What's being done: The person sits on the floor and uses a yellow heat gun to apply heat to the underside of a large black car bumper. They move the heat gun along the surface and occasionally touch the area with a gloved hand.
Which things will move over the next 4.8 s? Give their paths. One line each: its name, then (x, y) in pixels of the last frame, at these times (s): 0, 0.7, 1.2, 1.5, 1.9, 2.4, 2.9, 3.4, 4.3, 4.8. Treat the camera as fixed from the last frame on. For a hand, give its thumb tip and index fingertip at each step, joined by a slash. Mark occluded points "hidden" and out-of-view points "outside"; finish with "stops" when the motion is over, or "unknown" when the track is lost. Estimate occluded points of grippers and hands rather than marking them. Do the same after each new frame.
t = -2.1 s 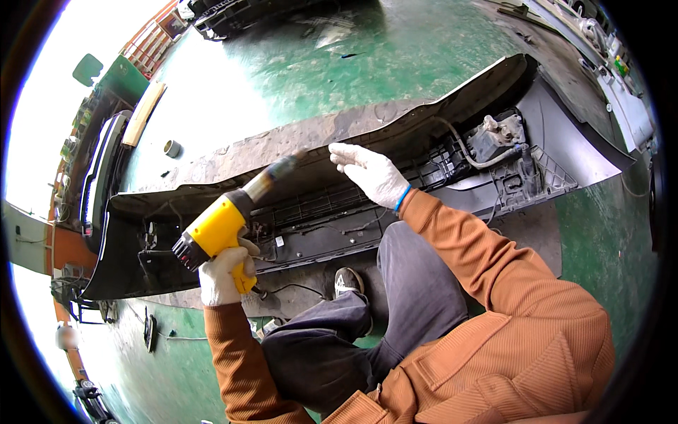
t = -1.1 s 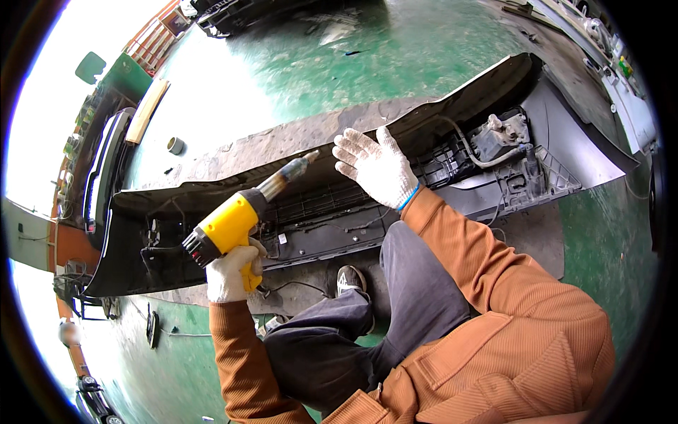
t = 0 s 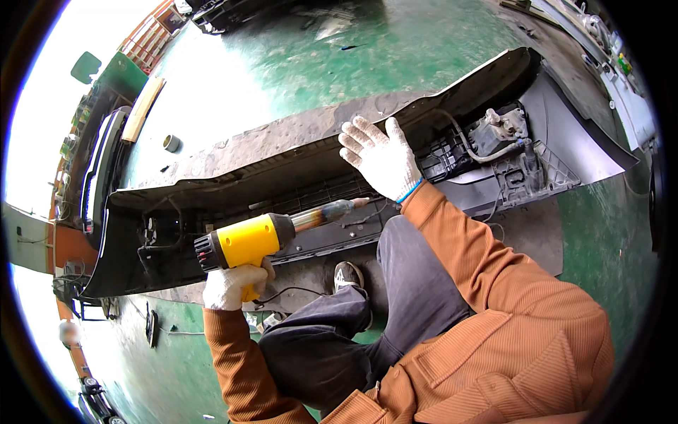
yellow heat gun: (249, 240) (222, 233) (227, 233) (207, 217) (276, 195) (434, 188) (440, 220) (435, 227) (429, 231) (429, 231)
left hand: (261, 272)/(266, 251) (238, 265)/(243, 256) (246, 267)/(252, 248) (236, 242)/(234, 224) (298, 216)/(298, 209) (376, 197)/(370, 194) (377, 207)/(372, 187) stops
right hand: (393, 118)/(357, 120) (349, 185)/(328, 165) (350, 191)/(327, 179) (345, 182)/(343, 185) (308, 236)/(309, 210) (430, 208)/(426, 209) (433, 226)/(424, 232) (427, 234)/(418, 238) (418, 238)/(410, 243) (419, 238)/(411, 243)

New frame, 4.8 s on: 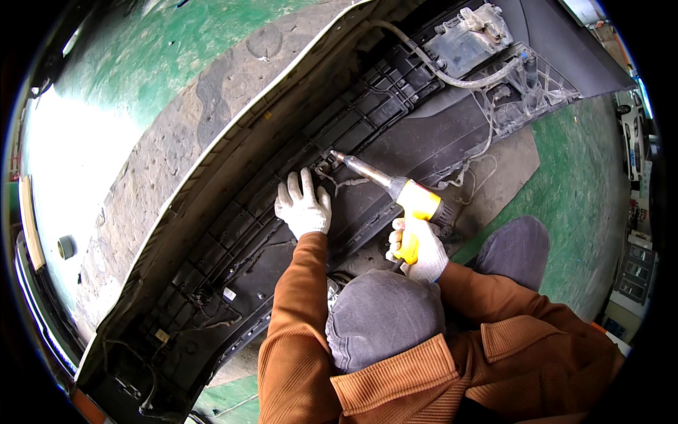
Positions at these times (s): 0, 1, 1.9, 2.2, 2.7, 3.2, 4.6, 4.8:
yellow heat gun: (416, 199) (419, 197) (421, 194) (424, 186) (378, 95) (305, 103) stops
left hand: (321, 190)/(304, 169) (320, 190)/(304, 168) (324, 156)/(305, 170) (324, 156)/(306, 169) (328, 181)/(303, 163) (331, 178)/(309, 162) (304, 204)/(284, 191) (304, 204)/(284, 191)
right hand: (409, 215)/(400, 225) (412, 213)/(404, 224) (414, 211)/(406, 222) (418, 204)/(408, 214) (409, 126)/(409, 132) (329, 120)/(339, 131) (328, 127)/(346, 137) (331, 126)/(346, 136)

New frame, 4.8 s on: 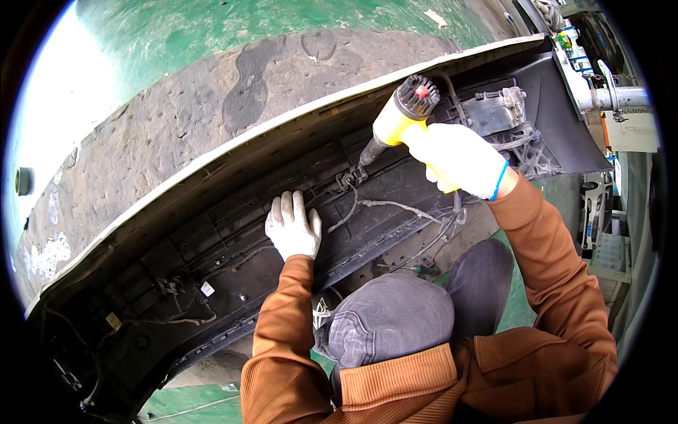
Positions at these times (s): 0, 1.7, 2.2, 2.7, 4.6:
yellow heat gun: (397, 121) (406, 121) (408, 120) (408, 122) (417, 131)
right hand: (416, 144)/(417, 156) (427, 145)/(424, 154) (429, 147)/(426, 154) (429, 148)/(425, 154) (437, 157)/(434, 163)

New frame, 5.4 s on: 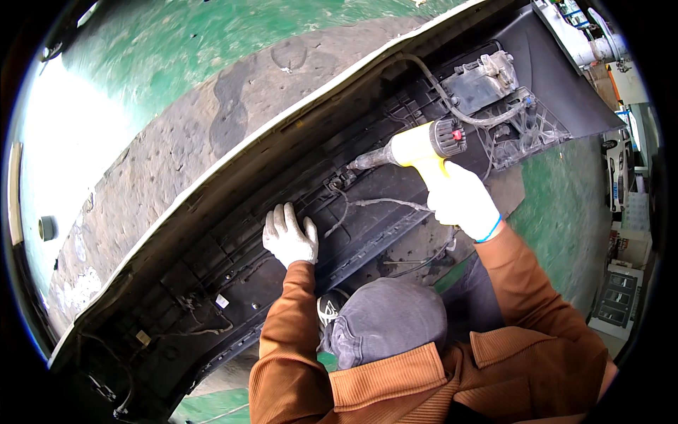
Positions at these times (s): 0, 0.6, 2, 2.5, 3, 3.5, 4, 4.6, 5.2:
yellow heat gun: (414, 145) (419, 155) (431, 157) (436, 160) (435, 160) (436, 161) (436, 161) (443, 200) (442, 200)
right hand: (439, 171)/(432, 176) (436, 186)/(429, 184) (443, 186)/(430, 184) (440, 192)/(433, 181) (439, 185)/(431, 183) (441, 187)/(432, 184) (439, 197)/(430, 187) (442, 217)/(435, 222) (444, 214)/(432, 219)

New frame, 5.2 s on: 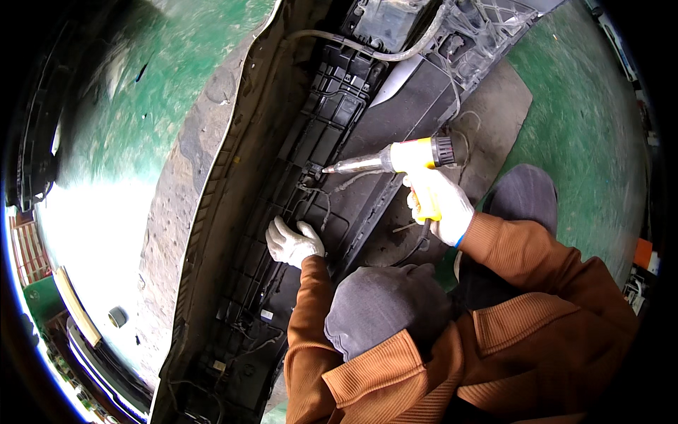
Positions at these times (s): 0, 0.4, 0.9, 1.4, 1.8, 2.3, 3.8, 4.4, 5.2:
yellow heat gun: (411, 156) (412, 155) (411, 156) (411, 155) (411, 154) (402, 144) (265, 148) (275, 139) (363, 119)
right hand: (417, 171)/(410, 180) (418, 171)/(411, 178) (419, 172)/(411, 178) (417, 173)/(412, 179) (419, 171)/(412, 178) (412, 169)/(406, 176) (268, 164)/(313, 167) (284, 152)/(325, 165) (399, 147)/(394, 145)

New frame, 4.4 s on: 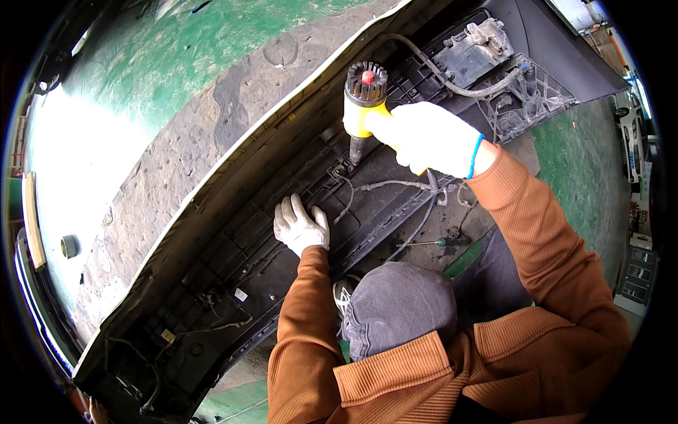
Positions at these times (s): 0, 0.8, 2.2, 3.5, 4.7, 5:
yellow heat gun: (364, 109) (428, 130) (441, 147) stops
right hand: (373, 122)/(396, 152) (452, 163)/(445, 161) (450, 183)/(438, 167) stops

